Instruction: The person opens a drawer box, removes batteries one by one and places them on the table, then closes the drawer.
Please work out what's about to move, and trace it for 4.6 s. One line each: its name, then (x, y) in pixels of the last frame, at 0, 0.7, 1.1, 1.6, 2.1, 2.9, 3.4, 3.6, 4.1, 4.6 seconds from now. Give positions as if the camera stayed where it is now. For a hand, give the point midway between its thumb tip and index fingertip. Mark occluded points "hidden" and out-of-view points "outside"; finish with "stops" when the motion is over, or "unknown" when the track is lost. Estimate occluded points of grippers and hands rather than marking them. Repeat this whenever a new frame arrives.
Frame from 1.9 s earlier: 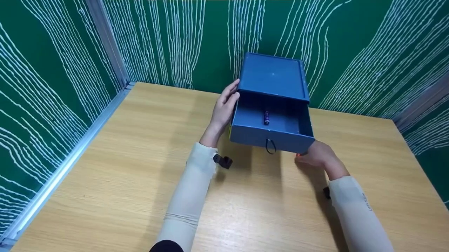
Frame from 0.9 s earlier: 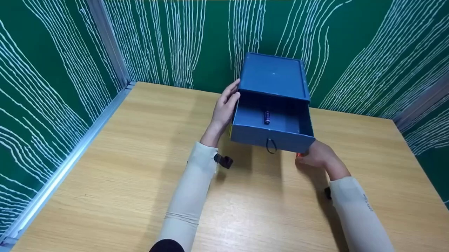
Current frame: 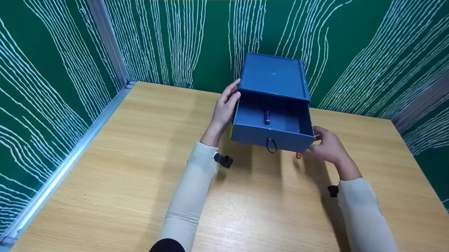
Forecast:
right hand: (312, 136) (319, 129) (324, 127) (327, 123) (328, 117) (329, 112) (328, 109) (326, 106) (319, 101) (304, 100)

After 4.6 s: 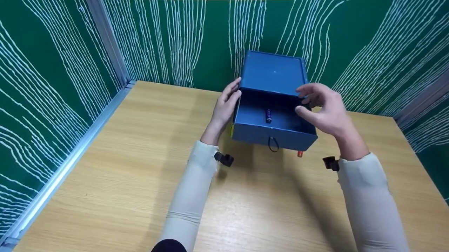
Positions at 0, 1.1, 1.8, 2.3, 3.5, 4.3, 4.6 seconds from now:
right hand: (306, 98) (284, 109) (279, 114) stops

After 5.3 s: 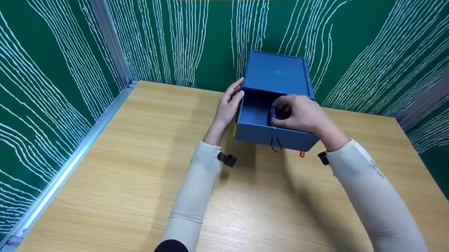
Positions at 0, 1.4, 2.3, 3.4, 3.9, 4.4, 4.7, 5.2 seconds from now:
purple battery: (273, 114) (281, 108) (295, 104) (316, 105) (321, 110) (322, 115) (321, 118) (321, 122)
right hand: (281, 114) (290, 108) (303, 103) (323, 105) (328, 110) (330, 116) (329, 118) (328, 123)

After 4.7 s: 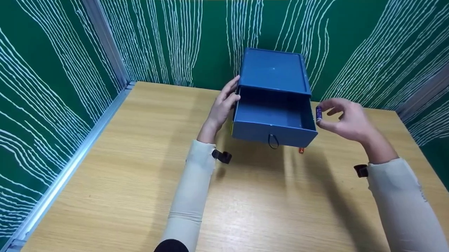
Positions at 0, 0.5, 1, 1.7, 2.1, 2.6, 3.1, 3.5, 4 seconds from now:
purple battery: (319, 114) (318, 118) (318, 124) hidden hidden hidden hidden hidden hidden
right hand: (326, 113) (326, 118) (324, 123) (320, 128) (318, 132) (317, 135) (318, 139) (318, 141) (317, 144)

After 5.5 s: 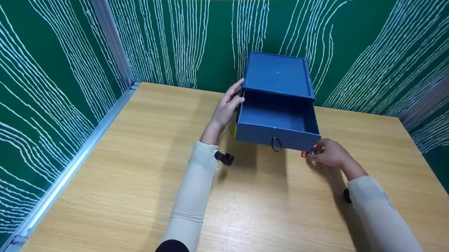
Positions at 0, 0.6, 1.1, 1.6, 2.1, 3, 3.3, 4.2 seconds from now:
right hand: (317, 151) (318, 152) (318, 151) (320, 147) (327, 132) (336, 116) (338, 116) (333, 119)

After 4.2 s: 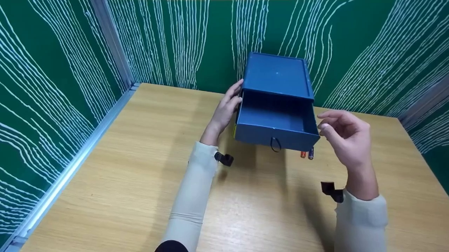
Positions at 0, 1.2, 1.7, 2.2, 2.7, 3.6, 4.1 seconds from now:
right hand: (332, 120) (302, 140) (291, 149) (285, 154) (285, 154) (283, 151) (281, 150)

